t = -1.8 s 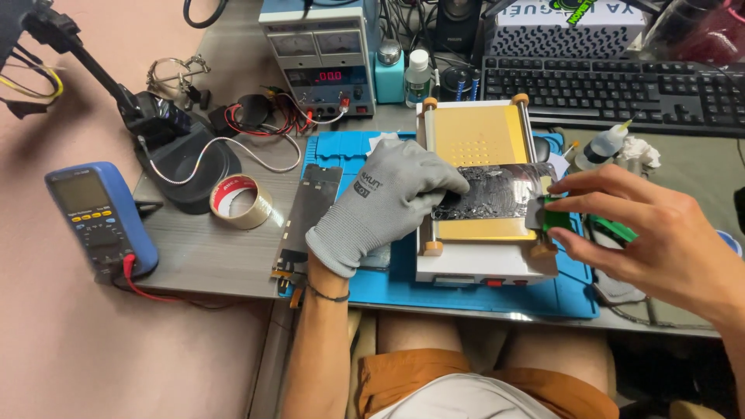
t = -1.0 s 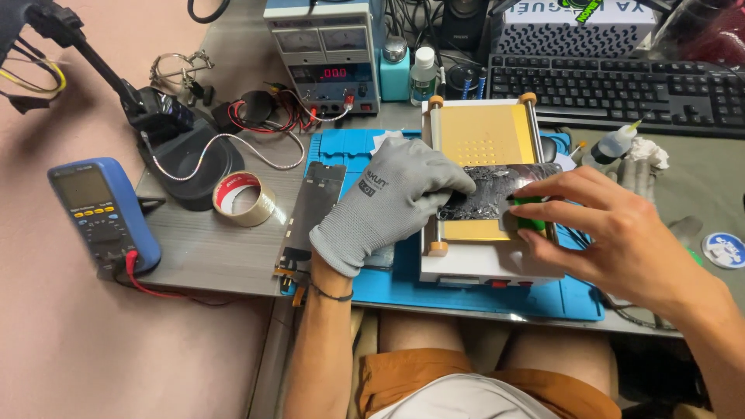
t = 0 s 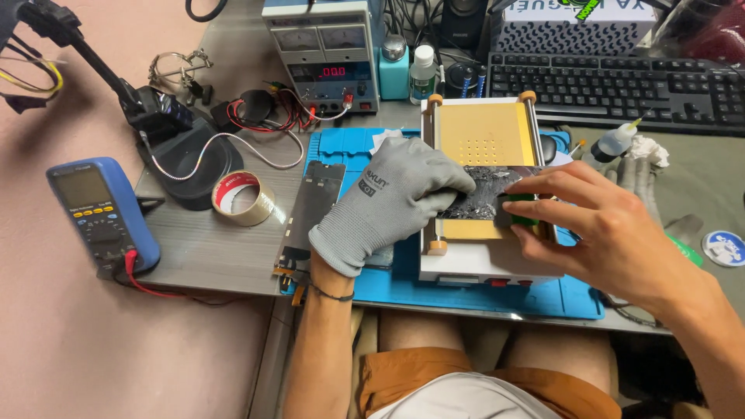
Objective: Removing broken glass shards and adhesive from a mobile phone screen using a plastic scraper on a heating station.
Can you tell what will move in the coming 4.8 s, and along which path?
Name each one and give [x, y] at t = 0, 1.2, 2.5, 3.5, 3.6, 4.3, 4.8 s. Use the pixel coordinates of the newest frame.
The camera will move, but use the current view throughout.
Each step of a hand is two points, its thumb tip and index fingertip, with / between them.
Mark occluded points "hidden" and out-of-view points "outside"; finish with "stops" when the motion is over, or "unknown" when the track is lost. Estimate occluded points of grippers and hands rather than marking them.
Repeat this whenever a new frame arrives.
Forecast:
green razor blade scraper: [516, 209] [505, 212] [495, 214] stops
left hand: [446, 189]/[468, 194] [456, 195]/[470, 192] [453, 190]/[470, 193] [454, 200]/[463, 200] [456, 200]/[462, 201] [453, 201]/[460, 206] [450, 200]/[454, 209]
right hand: [513, 229]/[506, 213] [501, 232]/[495, 215] [487, 234]/[481, 214] [491, 235]/[489, 213] [491, 235]/[488, 214] [493, 237]/[491, 216] [492, 237]/[498, 222]

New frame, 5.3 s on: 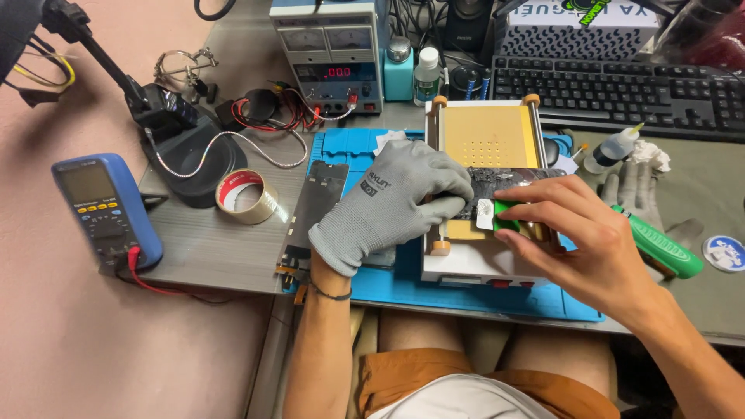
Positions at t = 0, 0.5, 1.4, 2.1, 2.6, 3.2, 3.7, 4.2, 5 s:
green razor blade scraper: [497, 214] [502, 213] [417, 170] [414, 167] [449, 165] [512, 221] [499, 223] [488, 220] [468, 215]
left hand: [456, 202]/[460, 211] [472, 198]/[485, 190] [398, 206]/[409, 170] [390, 186]/[405, 157] [388, 177]/[396, 175] [445, 212]/[464, 194] [444, 211]/[463, 195] [445, 212]/[462, 197] [415, 190]/[464, 193]
right hand: [501, 233]/[509, 225] [506, 235]/[510, 218] [418, 183]/[428, 158] [417, 184]/[421, 153] [459, 173]/[466, 163] [516, 242]/[535, 230] [502, 240]/[526, 236] [491, 237]/[506, 229] [474, 235]/[484, 225]

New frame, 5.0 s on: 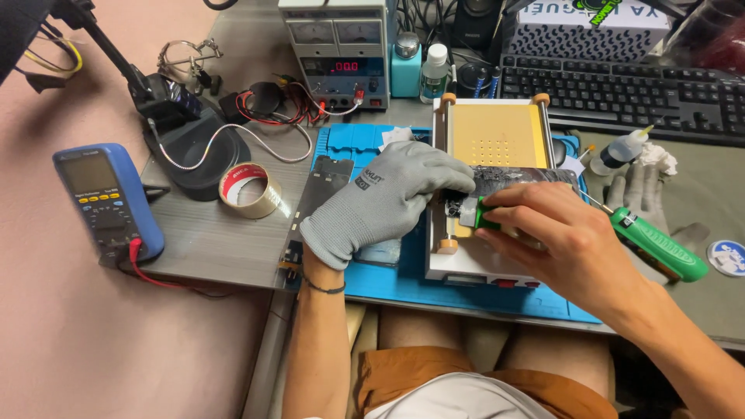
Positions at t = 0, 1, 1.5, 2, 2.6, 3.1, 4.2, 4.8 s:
green razor blade scraper: [477, 213] [460, 215] [454, 197] [440, 176] [449, 172] [461, 178] [416, 169] [426, 166]
left hand: [424, 187]/[473, 191] [417, 186]/[473, 178] [432, 176]/[463, 164] [419, 155]/[447, 157] [415, 145]/[448, 141] [423, 138]/[444, 106] [390, 201]/[402, 171] [402, 197]/[422, 170]
right hand: [483, 233]/[494, 224] [471, 239]/[477, 226] [463, 215]/[467, 203] [447, 193]/[451, 181] [458, 190]/[460, 176] [471, 192]/[471, 183] [424, 181]/[429, 171] [433, 180]/[443, 172]

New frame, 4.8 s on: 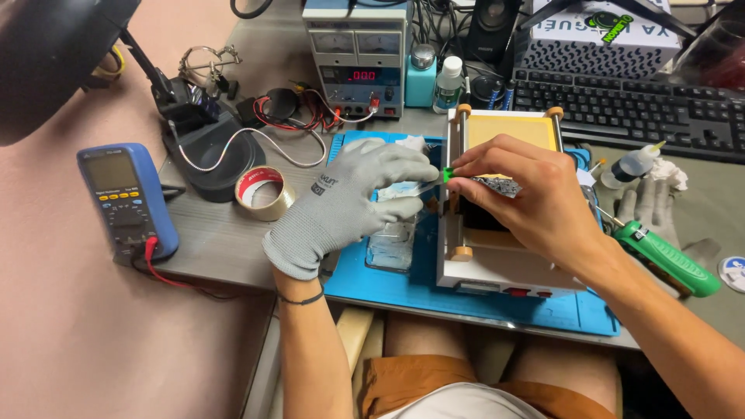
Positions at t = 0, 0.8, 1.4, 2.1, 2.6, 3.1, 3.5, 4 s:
green razor blade scraper: [445, 176] [447, 182] [475, 188] [551, 211] [629, 255] outside outside [726, 260]
left hand: [419, 206]/[440, 179] [419, 187]/[420, 188] [417, 192]/[416, 190] [406, 135]/[413, 154] [411, 136]/[414, 137] [419, 127]/[418, 160] [437, 133]/[445, 119] [431, 116]/[436, 138]
right hand: [452, 190]/[461, 182] [459, 179]/[459, 184] [493, 170]/[488, 184] [579, 187]/[573, 214] [674, 245]/[651, 256] outside outside outside/[737, 257]

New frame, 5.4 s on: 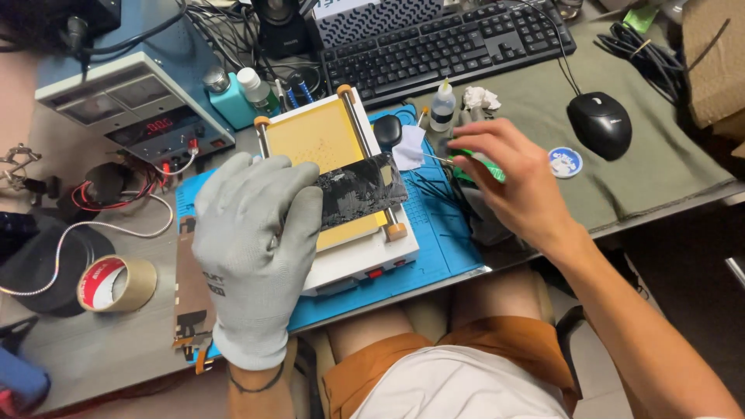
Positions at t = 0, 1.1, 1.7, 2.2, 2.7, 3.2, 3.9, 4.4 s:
green razor blade scraper: [477, 161] [437, 213] [383, 240] [385, 221] [466, 197] [421, 225] [376, 208] [354, 195]
white cleaning wipe: [409, 148] [419, 207] [401, 195] [405, 220] [411, 205] [412, 220] [375, 176] [359, 168]
left hand: [295, 169]/[311, 187] [379, 217]/[392, 197] [356, 215]/[377, 221] [358, 226]/[363, 243] [355, 217]/[373, 227] [367, 230]/[394, 212] [370, 224]/[369, 180] [348, 209]/[358, 176]
right hand: [457, 161]/[451, 147] [464, 200]/[426, 212] [398, 267]/[397, 231] [399, 243]/[393, 220] [495, 178]/[471, 181] [429, 225]/[434, 203] [480, 116]/[481, 147] [424, 112]/[440, 101]

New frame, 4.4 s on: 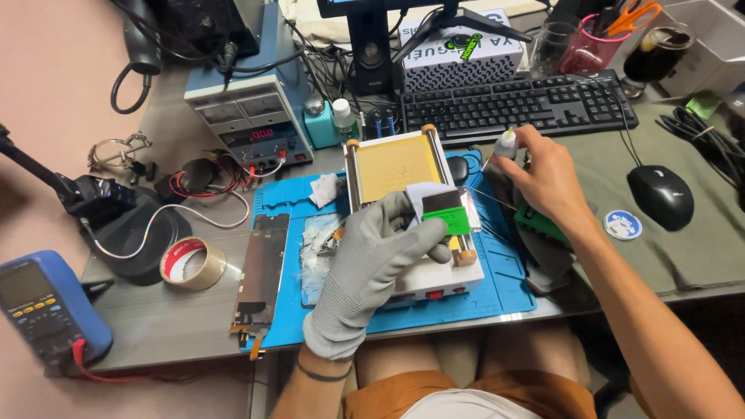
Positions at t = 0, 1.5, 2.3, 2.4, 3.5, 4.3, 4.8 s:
green razor blade scraper: [445, 214] [440, 218] [450, 227] [450, 225] [492, 227] [490, 232] [491, 235]
white cleaning wipe: [425, 198] [424, 200] [435, 207] [433, 205] [463, 243] [467, 251] [466, 251]
squeeze bottle with yellow nozzle: [504, 151] [522, 180] [507, 156] [500, 160] stops
left hand: [443, 224]/[448, 199] [436, 227]/[443, 212] [447, 239]/[458, 210] [448, 235]/[458, 208] [467, 225]/[468, 231] [471, 232]/[472, 238] [468, 231]/[469, 236]
right hand: [493, 158]/[509, 151] [546, 156]/[522, 151] [495, 165]/[526, 123] [527, 148]/[555, 124] [496, 211]/[475, 207] [494, 231]/[482, 222] [495, 229]/[484, 221]

